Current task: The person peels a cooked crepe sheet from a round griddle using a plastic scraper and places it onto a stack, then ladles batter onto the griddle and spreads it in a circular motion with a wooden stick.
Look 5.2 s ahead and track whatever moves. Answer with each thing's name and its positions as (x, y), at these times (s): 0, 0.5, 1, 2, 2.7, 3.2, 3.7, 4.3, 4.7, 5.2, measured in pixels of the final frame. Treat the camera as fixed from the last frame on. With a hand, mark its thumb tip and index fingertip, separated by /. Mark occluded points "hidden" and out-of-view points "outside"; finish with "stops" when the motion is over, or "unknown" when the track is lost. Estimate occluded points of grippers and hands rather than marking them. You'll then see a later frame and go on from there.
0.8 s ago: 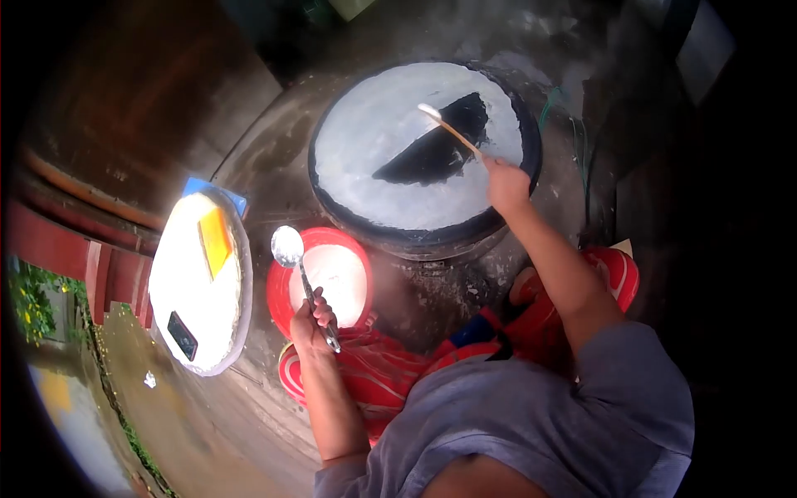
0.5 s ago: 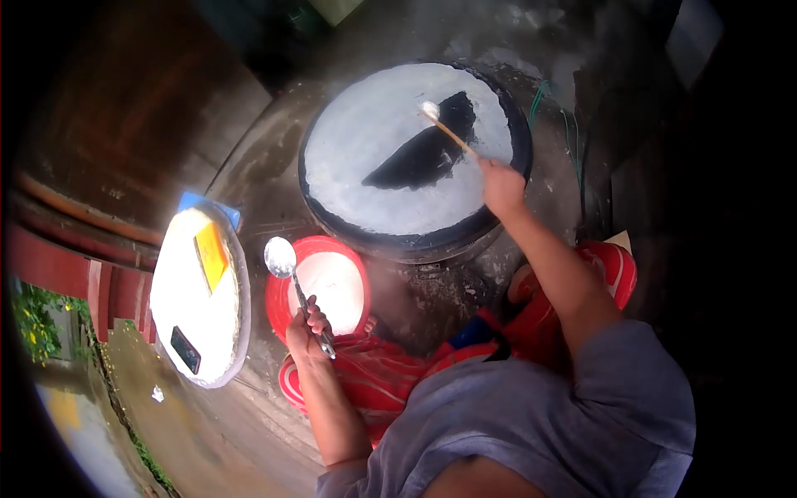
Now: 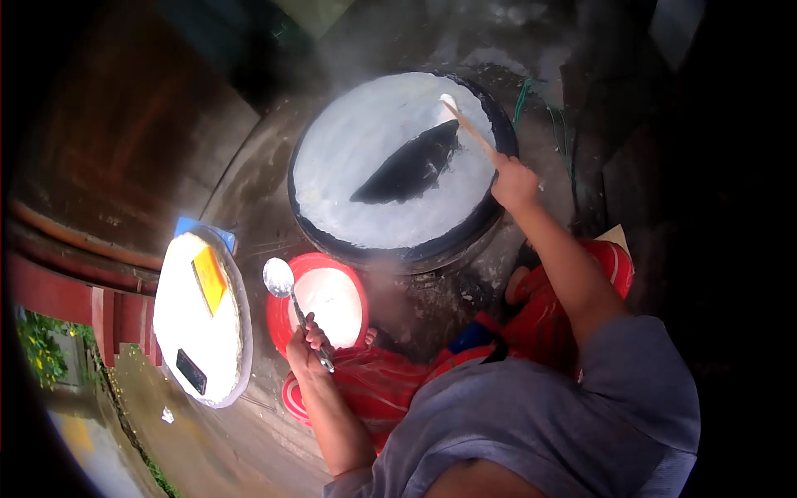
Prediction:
wooden spreading stick: (472, 129) (465, 144) (466, 156) (383, 227) (458, 173) (456, 186) (496, 149) (464, 182) (408, 226) (440, 211)
right hand: (502, 175)/(501, 161) (512, 168)/(505, 166) (492, 184)/(486, 175) (433, 259)/(415, 240) (491, 219)/(480, 196) (495, 231)/(484, 206) (520, 177)/(516, 168) (508, 211)/(500, 200) (467, 244)/(456, 236) (489, 258)/(474, 236)

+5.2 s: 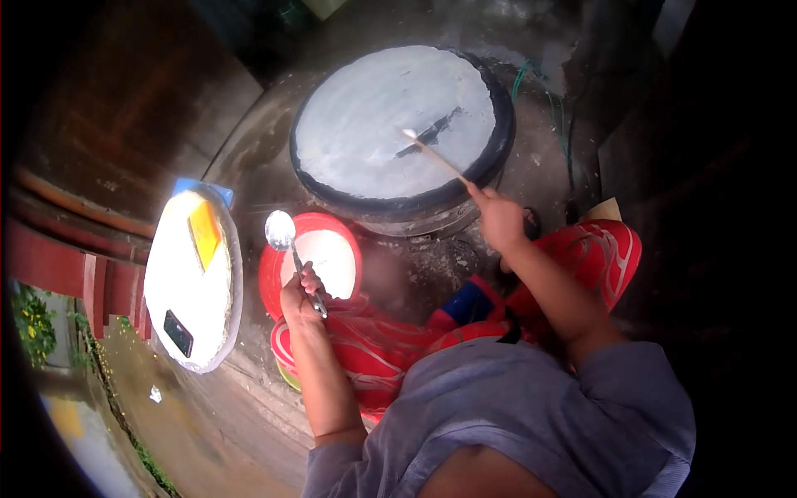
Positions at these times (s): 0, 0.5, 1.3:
wooden spreading stick: (440, 159) (488, 144) (450, 170)
right hand: (487, 208)/(472, 185) (522, 196)/(517, 170) (498, 204)/(492, 191)

